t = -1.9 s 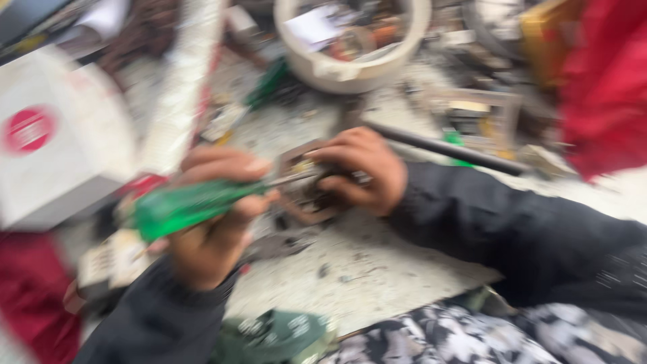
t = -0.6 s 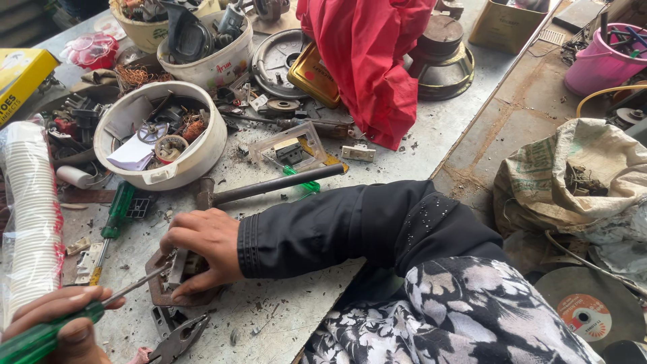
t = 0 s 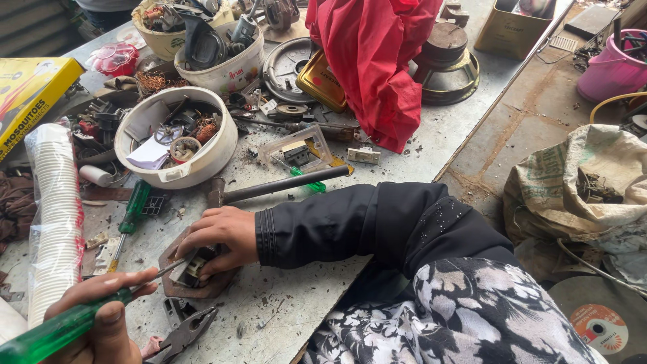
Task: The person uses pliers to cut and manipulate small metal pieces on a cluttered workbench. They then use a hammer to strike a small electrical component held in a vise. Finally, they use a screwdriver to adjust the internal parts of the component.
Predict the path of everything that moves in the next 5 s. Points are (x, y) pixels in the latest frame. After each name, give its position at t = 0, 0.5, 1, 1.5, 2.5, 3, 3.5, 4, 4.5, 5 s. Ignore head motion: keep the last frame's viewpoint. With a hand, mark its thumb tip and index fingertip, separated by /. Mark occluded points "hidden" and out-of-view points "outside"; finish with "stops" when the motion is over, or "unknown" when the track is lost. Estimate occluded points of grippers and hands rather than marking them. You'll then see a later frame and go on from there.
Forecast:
large green-handled screwdriver: (109, 301) (114, 304) (109, 299) (80, 320) (114, 272) (117, 261) (121, 260) (123, 267) (144, 268) (140, 279)
hammer with dark metal handle: (273, 187) (273, 187) (273, 187) (273, 187) (273, 187) (241, 195) (214, 85) (223, 106) (126, 261) hidden
small transformer with cream bobbin: (196, 265) (191, 264) (188, 263) (163, 282) (177, 277) (170, 306) stops
left hand: (111, 300)/(113, 293) (126, 303)/(120, 287) (129, 296)/(120, 283) (97, 316)/(95, 293) (145, 272)/(132, 261) (144, 261)/(124, 249) (146, 265)/(122, 246) (148, 267)/(127, 253) (163, 264)/(144, 251) (165, 279)/(150, 267)
right hand: (208, 274)/(179, 257) (202, 278)/(177, 250) (207, 273)/(174, 247) (213, 275)/(179, 255) (212, 276)/(189, 255) (246, 205)/(232, 191) (230, 156)/(210, 134) (186, 219)/(152, 203) (150, 263)/(110, 257) (154, 207)/(109, 171)

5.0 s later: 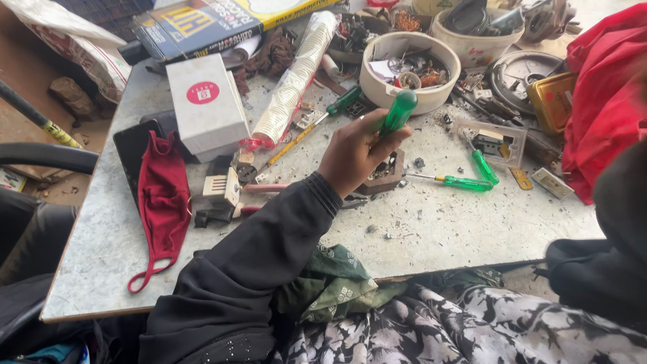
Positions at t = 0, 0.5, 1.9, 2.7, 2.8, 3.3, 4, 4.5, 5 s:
large green-handled screwdriver: (391, 125) (392, 119) (377, 111) (326, 99) (329, 100) (367, 108) (389, 148) (384, 173) (387, 141)
hammer with dark metal handle: hidden hidden (477, 49) (458, 125) stops
small transformer with cream bobbin: (384, 165) (384, 165) (384, 165) (374, 144) (377, 145) (435, 122) (462, 126) (469, 142) (456, 126)
left hand: (407, 137)/(400, 123) (404, 132)/(397, 121) (394, 120)/(392, 113) (323, 83)/(331, 87) (322, 81)/(329, 85) (358, 124)/(349, 94) (394, 163)/(370, 159) (383, 163)/(359, 190) (389, 152)/(362, 148)
right hand: (517, 71)/(516, 30) (485, 96)/(481, 68) (484, 81)/(478, 67) (386, 157)/(378, 118) (382, 158)/(370, 126) (450, 106)/(420, 109) (479, 97)/(444, 115) (484, 127)/(452, 130) (457, 97)/(441, 113)

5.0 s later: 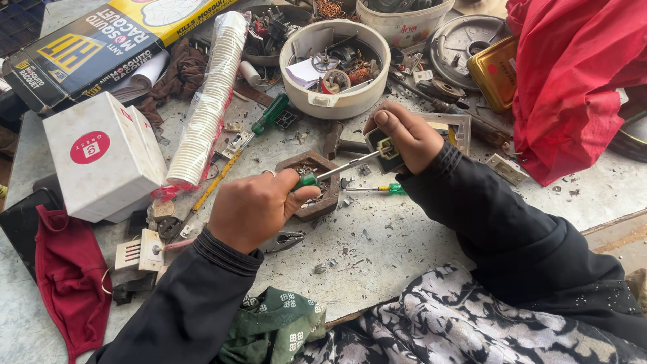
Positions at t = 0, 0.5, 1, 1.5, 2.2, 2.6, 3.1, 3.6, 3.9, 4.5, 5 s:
large green-handled screwdriver: (311, 179) (323, 200) (316, 200) (313, 205) (318, 204) (310, 199) (323, 230) (306, 194) (293, 212) (287, 205) (274, 235)
small transformer with cream bobbin: (385, 149) (390, 166) (368, 156) (371, 172) (362, 164) (365, 155) (379, 171) (361, 157) (358, 178) (353, 185) (352, 227)
left hand: (315, 192)/(285, 191) (336, 216)/(312, 208) (326, 213)/(310, 209) (333, 218)/(311, 213) (335, 214)/(324, 215) (329, 208)/(307, 195) (341, 229)/(332, 249) (325, 198)/(300, 197) (316, 215)/(298, 221) (300, 211)/(277, 206) (293, 251)/(277, 243)
right hand: (382, 114)/(370, 132) (384, 143)/(369, 149) (397, 146)/(361, 135) (371, 174)/(366, 156) (392, 157)/(374, 121) (361, 172)/(361, 138) (383, 209)/(374, 152) (382, 148)/(360, 134) (362, 192)/(360, 159) (362, 180)/(342, 146) (357, 236)/(344, 216)

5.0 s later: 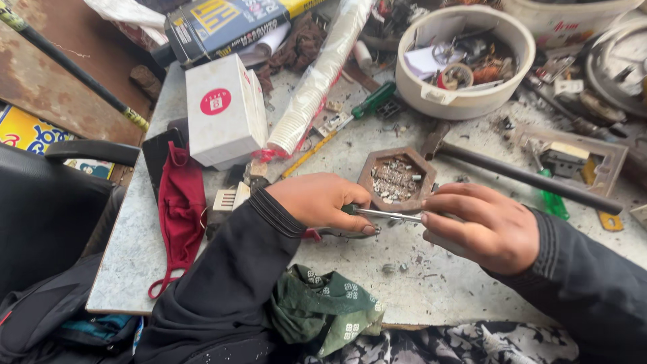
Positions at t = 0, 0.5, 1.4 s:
large green-handled screwdriver: (354, 209) (364, 182) (343, 166)
small transformer with cream bobbin: (443, 224) (452, 208) (450, 183)
left hand: (368, 229)/(354, 218) (374, 191)/(362, 174) (360, 174)/(341, 163)
right hand: (439, 235)/(432, 211) (458, 193)/(422, 156) (438, 216)/(435, 124)

